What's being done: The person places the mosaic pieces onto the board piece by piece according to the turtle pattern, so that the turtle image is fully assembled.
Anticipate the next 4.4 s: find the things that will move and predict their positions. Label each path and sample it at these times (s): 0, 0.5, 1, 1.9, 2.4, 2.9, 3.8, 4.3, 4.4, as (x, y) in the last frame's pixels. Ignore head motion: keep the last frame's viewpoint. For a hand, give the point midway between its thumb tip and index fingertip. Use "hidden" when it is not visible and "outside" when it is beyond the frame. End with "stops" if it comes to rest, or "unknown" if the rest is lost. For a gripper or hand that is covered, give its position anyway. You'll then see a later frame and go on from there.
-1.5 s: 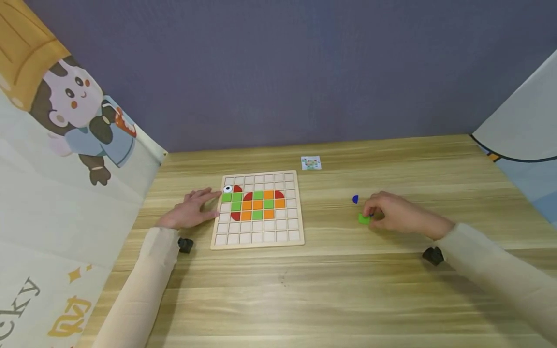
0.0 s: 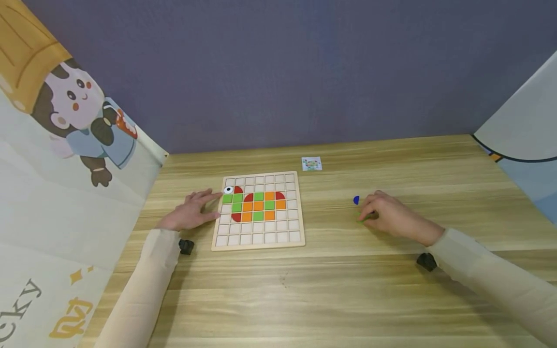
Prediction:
green square tile: (362, 218) (344, 217) (298, 216) (281, 214) stops
blue semicircle piece: (356, 200) (356, 200) (356, 200) (356, 200) (357, 199) (357, 199) (325, 203) (293, 199) (292, 198)
right hand: (367, 226) (349, 222) (300, 220) (290, 219) (329, 206) (363, 201) (326, 206) (293, 203) (292, 203)

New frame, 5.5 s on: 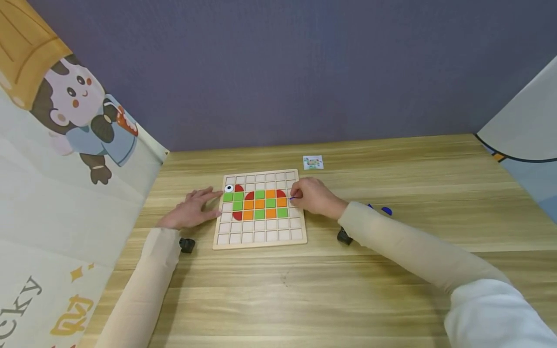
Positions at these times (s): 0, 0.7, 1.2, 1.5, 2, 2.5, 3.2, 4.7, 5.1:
blue semicircle piece: (371, 206) (371, 206) (372, 212) (371, 212) (354, 212) (285, 222) (243, 227) stops
right hand: (294, 200) (354, 199) (373, 216) (374, 216) (356, 216) (284, 226) (244, 231) (276, 222) (320, 210)

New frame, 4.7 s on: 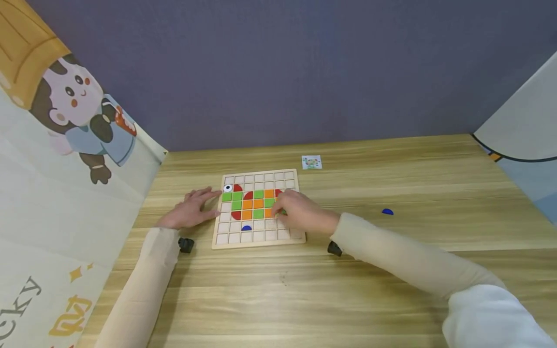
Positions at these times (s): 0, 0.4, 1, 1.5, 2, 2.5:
blue semicircle piece: (387, 212) (387, 212) (386, 211) (386, 211) (355, 216) (291, 223)
right hand: (277, 218) (321, 205) (369, 207) (386, 214) (357, 220) (293, 227)

